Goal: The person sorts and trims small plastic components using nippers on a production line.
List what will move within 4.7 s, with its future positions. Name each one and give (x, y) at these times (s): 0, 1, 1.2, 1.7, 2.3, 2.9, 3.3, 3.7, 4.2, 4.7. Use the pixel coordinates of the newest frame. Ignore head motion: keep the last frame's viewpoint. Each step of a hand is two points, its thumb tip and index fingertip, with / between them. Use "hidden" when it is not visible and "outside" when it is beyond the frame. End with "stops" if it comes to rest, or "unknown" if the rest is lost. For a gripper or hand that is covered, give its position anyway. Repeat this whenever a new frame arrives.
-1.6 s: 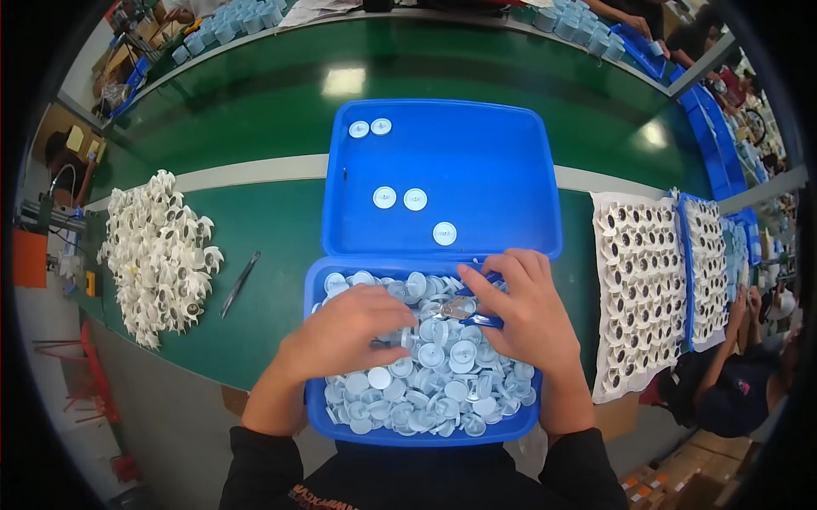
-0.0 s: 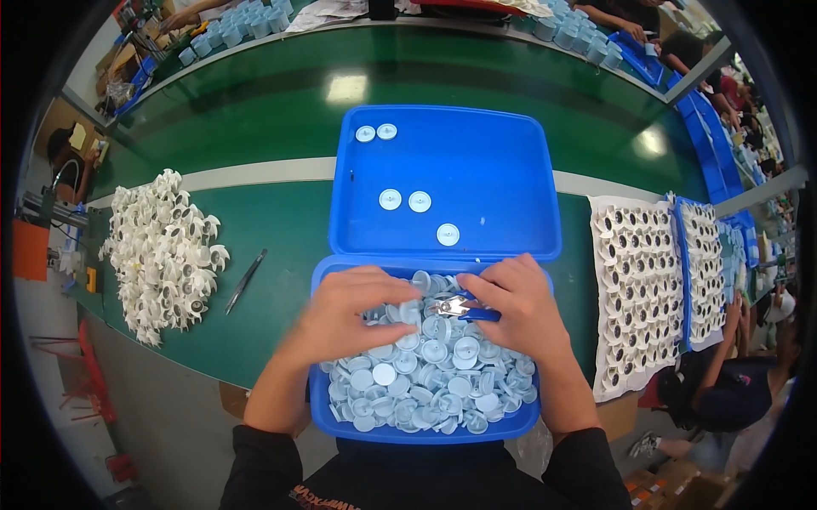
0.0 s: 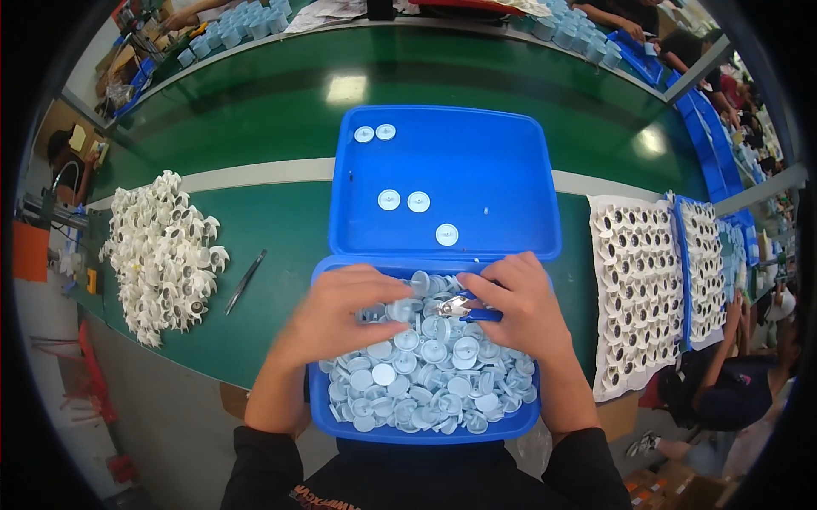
blue-handled nippers: (465, 307) (470, 304) (465, 308) (464, 313) (465, 317) (477, 305) (477, 297) (468, 162) (431, 80) (459, 76)
light blue plastic disc: (401, 310) (367, 146) stops
light blue plastic disc: hidden (428, 309) (434, 312) (437, 314) (436, 317) (401, 203) (449, 167) stops
left hand: (401, 329)/(408, 297) (411, 314)/(417, 303) (412, 318)/(418, 310) (409, 318)/(424, 311) (405, 319)/(425, 313) (380, 254)/(379, 219) (394, 331)/(391, 307) (382, 321)/(382, 308) (434, 283)/(436, 262) (345, 233)/(355, 221)
right hand: (477, 308)/(463, 280) (476, 321)/(463, 273) (475, 326)/(456, 277) (476, 330)/(452, 280) (469, 332)/(449, 291) (478, 318)/(467, 283) (483, 311)/(475, 270) (456, 179)/(466, 152) (444, 88)/(439, 70) (467, 96)/(467, 73)

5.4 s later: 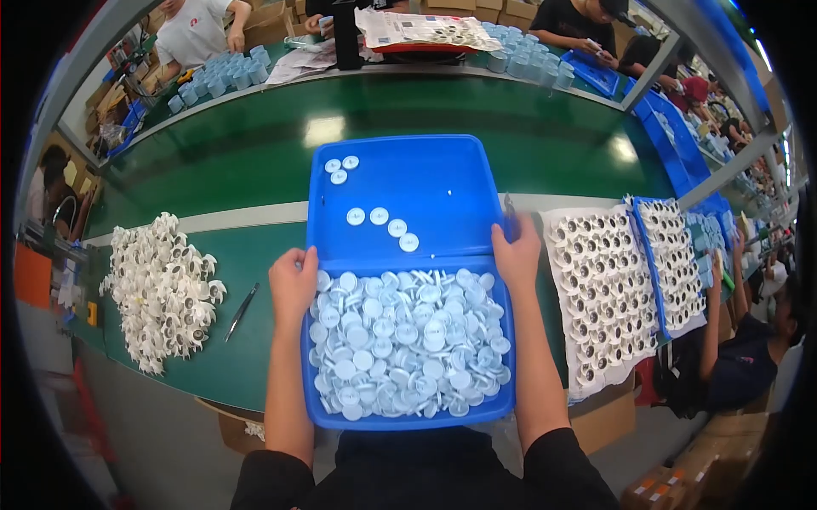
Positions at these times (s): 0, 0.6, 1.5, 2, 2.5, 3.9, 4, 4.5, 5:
blue-handled nippers: (512, 219) (513, 204) (432, 286) (438, 287) (440, 288) (474, 270) (471, 269) (451, 289) (450, 293)
blue tray full of discs: (408, 344) (409, 322) stops
mostly empty blue tray: (405, 199) (406, 181) stops
light blue plastic disc: hidden hidden (390, 267) (405, 269) (408, 270) (377, 185) (371, 181) stops
left hand: (314, 248)/(309, 262) (297, 228)/(291, 222) (404, 298)/(414, 259) (413, 298)/(414, 266) (416, 298)/(416, 269) (399, 277)/(384, 227) (412, 304)/(405, 266) (420, 299)/(422, 261) (424, 304)/(426, 265)
right hand: (494, 225)/(508, 213) (499, 210)/(515, 198) (445, 298)/(431, 254) (449, 298)/(439, 253) (450, 300)/(439, 256) (474, 282)/(473, 243) (474, 283)/(473, 242) (452, 304)/(447, 256) (450, 310)/(443, 259)

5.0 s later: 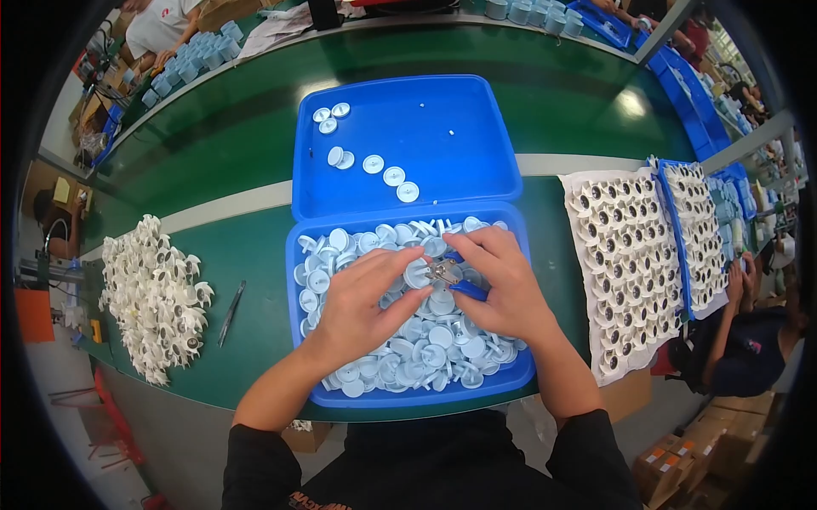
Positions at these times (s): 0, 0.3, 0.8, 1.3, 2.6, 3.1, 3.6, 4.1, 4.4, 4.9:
light blue plastic disc: (417, 273) (416, 272) (407, 276) (325, 144) stops
light blue plastic disc: hidden hidden hidden (391, 273) (405, 281) (342, 176) (326, 170) stops
left hand: (426, 292)/(425, 247) (425, 291)/(424, 248) (406, 299)/(413, 259) (391, 295)/(390, 261) (413, 301)/(421, 263) (366, 227)/(343, 176) (393, 282)/(393, 275) (402, 284)/(392, 281) (402, 281)/(390, 279) (431, 302)/(435, 250)
right hand: (458, 294)/(446, 236) (459, 289)/(450, 245) (465, 285)/(456, 249) (474, 283)/(451, 242) (461, 296)/(446, 260) (472, 299)/(448, 255) (475, 298)/(449, 251) (469, 293)/(447, 245) (467, 294)/(445, 248) (460, 301)/(443, 253)

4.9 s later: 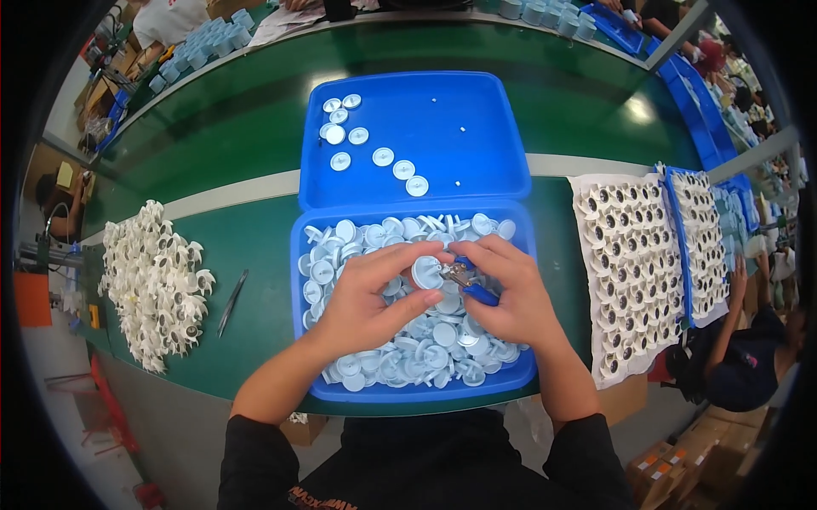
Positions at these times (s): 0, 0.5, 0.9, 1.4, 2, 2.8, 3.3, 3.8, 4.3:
blue-handled nippers: (467, 279) (463, 277) (463, 277) (465, 278) (455, 282) (445, 287) (453, 271) (455, 281) (454, 283)
light blue plastic disc: (428, 272) (428, 271) (428, 271) (429, 271) (388, 283) (324, 188) stops
light blue plastic disc: hidden hidden hidden hidden hidden (371, 283) (417, 280) (403, 268) (413, 277)
left hand: (437, 298)/(444, 245) (435, 294)/(439, 248) (435, 294)/(441, 246) (436, 293)/(439, 248) (376, 313)/(391, 276) (373, 298)/(373, 276) (422, 302)/(419, 274) (410, 286)/(410, 256) (422, 293)/(419, 267)

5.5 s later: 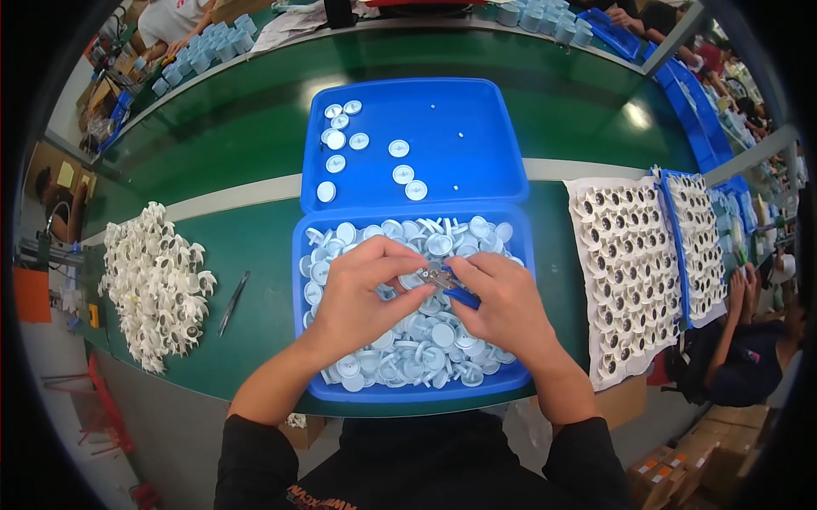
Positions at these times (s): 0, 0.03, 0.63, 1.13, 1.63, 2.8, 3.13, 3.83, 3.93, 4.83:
blue-handled nippers: (451, 284) (450, 285) (455, 282) (454, 279) (450, 278) (458, 252) (476, 253) (460, 282) (459, 288) (461, 297)
light blue plastic disc: (412, 278) (412, 278) (415, 277) (416, 276) (413, 274) (352, 159) stops
light blue plastic disc: hidden hidden hidden hidden hidden hidden hidden (406, 292) (419, 296) (421, 299)
left hand: (426, 290)/(426, 263) (426, 290)/(426, 263) (429, 293)/(431, 259) (431, 288)/(434, 257) (432, 287)/(432, 259) (387, 256)/(387, 249) (357, 276)/(374, 256) (377, 299)/(397, 290) (389, 302)/(410, 293) (393, 307)/(414, 303)
right hand: (450, 301)/(449, 264) (450, 301)/(450, 264) (451, 296)/(454, 262) (453, 293)/(453, 270) (454, 288)/(458, 272) (475, 266)/(456, 216) (482, 269)/(473, 214) (457, 299)/(451, 245) (458, 304)/(445, 250) (461, 314)/(441, 265)

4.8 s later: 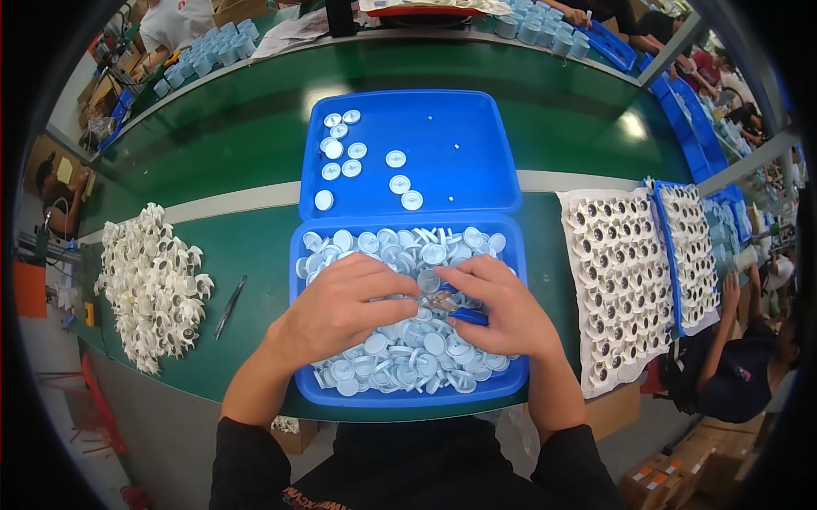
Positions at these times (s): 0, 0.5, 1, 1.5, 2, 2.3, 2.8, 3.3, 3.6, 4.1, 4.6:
blue-handled nippers: (454, 305) (453, 308) (453, 297) (450, 291) (451, 287) (449, 286) (451, 285) (446, 289) (447, 290) (447, 293) (450, 286)
light blue plastic disc: (416, 306) (417, 309) (385, 291) (375, 121) stops
light blue plastic disc: hidden hidden hidden (369, 264) (404, 280) (411, 281) (412, 280) (409, 283) (405, 279) (382, 141) (382, 141)
left hand: (388, 314)/(409, 310) (388, 315)/(406, 312) (367, 312)/(387, 302) (365, 288)/(371, 260) (408, 297)/(418, 274) (410, 294)/(428, 267) (416, 296)/(426, 270) (414, 297)/(422, 271) (407, 293)/(417, 267) (387, 283)/(391, 257) (400, 272)/(406, 259)
right hand: (455, 322)/(435, 273) (458, 322)/(435, 283) (456, 308)/(441, 272) (460, 305)/(444, 258) (456, 305)/(443, 252) (452, 306)/(444, 251) (451, 303)/(443, 252) (455, 298)/(439, 261) (452, 300)/(438, 267) (461, 303)/(440, 263) (461, 299)/(444, 254)

